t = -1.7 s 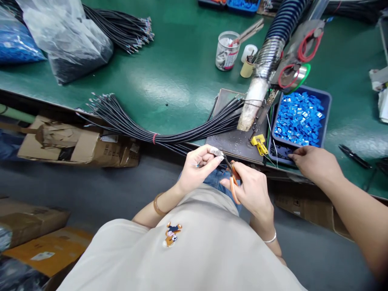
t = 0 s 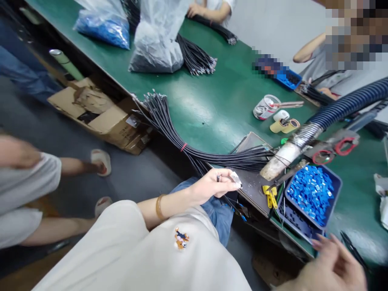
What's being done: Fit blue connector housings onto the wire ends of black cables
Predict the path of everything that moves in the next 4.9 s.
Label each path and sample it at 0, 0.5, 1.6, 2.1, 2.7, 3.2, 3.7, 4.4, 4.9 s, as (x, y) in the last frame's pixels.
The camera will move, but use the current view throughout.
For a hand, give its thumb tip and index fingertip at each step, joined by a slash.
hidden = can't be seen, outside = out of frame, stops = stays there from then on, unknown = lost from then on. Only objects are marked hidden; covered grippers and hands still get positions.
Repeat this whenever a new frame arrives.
single black cable: (226, 179) (204, 176) (179, 169) (188, 162) (234, 192) (238, 200) (238, 200) (236, 202) (231, 204)
left hand: (246, 187)/(238, 185) (216, 174)/(213, 175) (170, 139)/(168, 129) (201, 171)/(206, 174) (249, 200)/(240, 200) (249, 207)/(241, 207) (250, 209)/(241, 208) (245, 209)/(240, 209) (241, 217)/(233, 213)
right hand: (339, 244)/(338, 231) (218, 175)/(217, 168) (206, 133)/(205, 136) (209, 128)/(208, 131) (255, 208)/(256, 207) (259, 208)/(254, 206) (258, 207)/(253, 205) (252, 208)/(254, 206) (250, 214)/(252, 212)

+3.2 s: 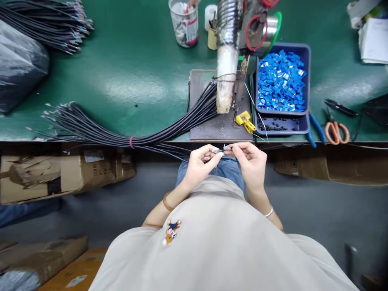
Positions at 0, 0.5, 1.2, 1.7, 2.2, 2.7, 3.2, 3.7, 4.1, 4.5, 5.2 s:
single black cable: (212, 154) (213, 154) (214, 156) (210, 163) (146, 165) (164, 164) (212, 154) (219, 143) (217, 139) (220, 137) (221, 141)
tiny black sleeve: (136, 105) (136, 105) (136, 105) (136, 105) (134, 105) (169, 137) hidden hidden hidden hidden hidden
thin silver solder wire: (258, 116) (258, 116) (258, 116) (258, 116) (258, 116) (258, 116) (258, 116) (258, 116) (257, 110) (262, 126) (252, 118)
left hand: (224, 153)/(219, 158) (226, 154)/(220, 158) (225, 156)/(222, 159) (220, 168)/(215, 168) (147, 180)/(156, 178) (168, 168)/(171, 167) (225, 156)/(218, 159) (229, 143)/(225, 146) (227, 136)/(223, 133) (232, 137)/(229, 135) (233, 139)/(230, 141)
right hand: (233, 146)/(230, 147) (232, 146)/(229, 147) (229, 151)/(231, 147) (229, 157)/(231, 154) (135, 104)/(131, 104) (164, 134)/(167, 138) (241, 137)/(242, 132) (258, 140)/(267, 128) (262, 141)/(262, 133) (272, 150)/(268, 147) (242, 141)/(237, 137)

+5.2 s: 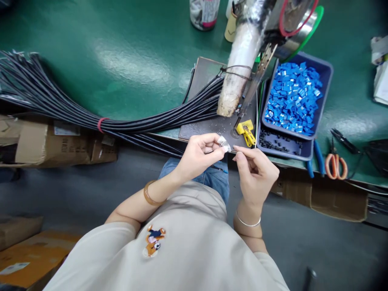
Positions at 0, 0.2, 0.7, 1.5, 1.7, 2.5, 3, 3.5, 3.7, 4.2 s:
single black cable: (213, 148) (213, 146) (214, 153) (208, 146) (201, 143) (219, 143) (216, 142) (217, 138) (217, 137) (218, 134)
thin silver solder wire: (256, 129) (257, 124) (245, 129) (280, 87) (277, 85) (254, 127) (248, 125) (251, 123) stops
small blue connector housing: hidden hidden hidden hidden (285, 119) (247, 145) (236, 142) (235, 137) (234, 136) (236, 132)
left hand: (229, 150)/(225, 152) (229, 148)/(223, 143) (228, 155)/(222, 154) (222, 150)/(216, 149) (214, 140)/(209, 139) (235, 145)/(226, 148) (234, 143)/(228, 146) (231, 140)/(225, 145) (232, 141)/(225, 146) (232, 137)/(229, 140)
right hand: (238, 154)/(234, 148) (237, 151)/(233, 149) (229, 151)/(230, 158) (291, 120)/(293, 123) (284, 120)/(290, 122) (246, 151)/(248, 151) (243, 150)/(243, 151) (239, 149)/(239, 153) stops

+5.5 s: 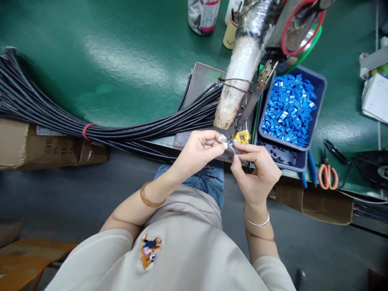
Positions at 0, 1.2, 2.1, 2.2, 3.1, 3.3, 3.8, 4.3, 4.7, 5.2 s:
single black cable: (215, 144) (210, 154) (215, 152) (215, 150) (215, 145) (215, 147) (212, 153) (210, 156) (209, 156) (212, 162)
thin silver solder wire: (247, 136) (245, 143) (245, 141) (247, 138) (247, 136) (246, 138) (241, 142) (237, 150) (240, 148) (239, 146)
small blue connector housing: (232, 144) (230, 155) (230, 153) (231, 151) (231, 147) (231, 148) (228, 157) (229, 159) (229, 159) (227, 163)
left hand: (231, 147)/(224, 151) (226, 158)/(220, 157) (225, 154)/(222, 158) (225, 150)/(221, 155) (227, 147)/(220, 152) (227, 150)/(224, 149) (226, 160)/(220, 157) (223, 164)/(216, 160) (223, 160)/(216, 162) (223, 168)/(220, 166)
right hand: (234, 157)/(234, 162) (227, 166)/(228, 172) (232, 159)/(231, 162) (233, 159)/(232, 162) (233, 157)/(233, 162) (235, 156)/(233, 158) (231, 160)/(230, 162) (229, 166)/(224, 162) (232, 164)/(223, 162) (228, 165)/(227, 168)

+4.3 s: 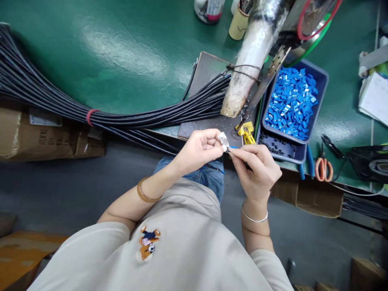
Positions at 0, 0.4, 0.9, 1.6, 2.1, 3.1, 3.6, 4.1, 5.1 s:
single black cable: (216, 145) (215, 145) (217, 152) (220, 141) (222, 135) (222, 134) (222, 132) (222, 133) (214, 159)
thin silver solder wire: (242, 139) (245, 138) (244, 136) (246, 132) (249, 128) (249, 129) (250, 127) (252, 125) (256, 142)
small blue connector housing: (234, 148) (233, 149) (232, 152) (234, 143) (237, 137) (238, 137) (238, 135) (238, 136) (232, 164)
left hand: (228, 152)/(222, 148) (229, 149)/(221, 151) (228, 157)/(225, 155) (232, 146)/(226, 145) (235, 138)/(231, 138) (234, 139)/(231, 138) (232, 139)/(233, 136) (234, 139)/(233, 138) (222, 169)/(221, 164)
right hand: (233, 155)/(229, 151) (236, 154)/(228, 151) (232, 154)/(232, 158) (236, 147)/(236, 150) (239, 144)/(240, 149) (238, 145)/(239, 148) (240, 143)/(240, 147) (239, 144)/(239, 148) (248, 165)/(250, 167)

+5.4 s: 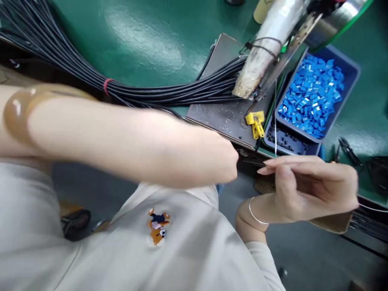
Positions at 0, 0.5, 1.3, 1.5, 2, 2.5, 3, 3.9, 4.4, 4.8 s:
single black cable: (215, 141) (208, 140) (223, 136) (223, 134) (223, 133) (222, 134) (221, 136) (225, 122) (227, 120) (227, 117)
thin silver solder wire: (275, 133) (255, 121) (267, 126) (269, 128) (266, 125) (267, 124) (266, 121) (270, 112) (271, 109) (271, 105)
small blue connector housing: (231, 143) (223, 135) (240, 136) (246, 135) (244, 132) (243, 134) (245, 133) (246, 121) (249, 118) (250, 116)
left hand: (214, 181)/(199, 185) (220, 146)/(216, 141) (235, 141)/(230, 143) (235, 138)/(230, 142) (234, 136)/(229, 142) (235, 138)/(229, 140) (238, 139)/(232, 140) (243, 122)/(238, 127) (241, 120)/(237, 125) (243, 117)/(240, 122)
right hand: (279, 162)/(285, 173) (242, 143)/(243, 142) (242, 142)/(240, 134) (240, 143)/(238, 134) (240, 144)/(238, 132) (239, 142)/(240, 138) (238, 140)/(238, 141) (247, 133)/(247, 135) (247, 131)/(246, 133) (248, 130)/(248, 130)

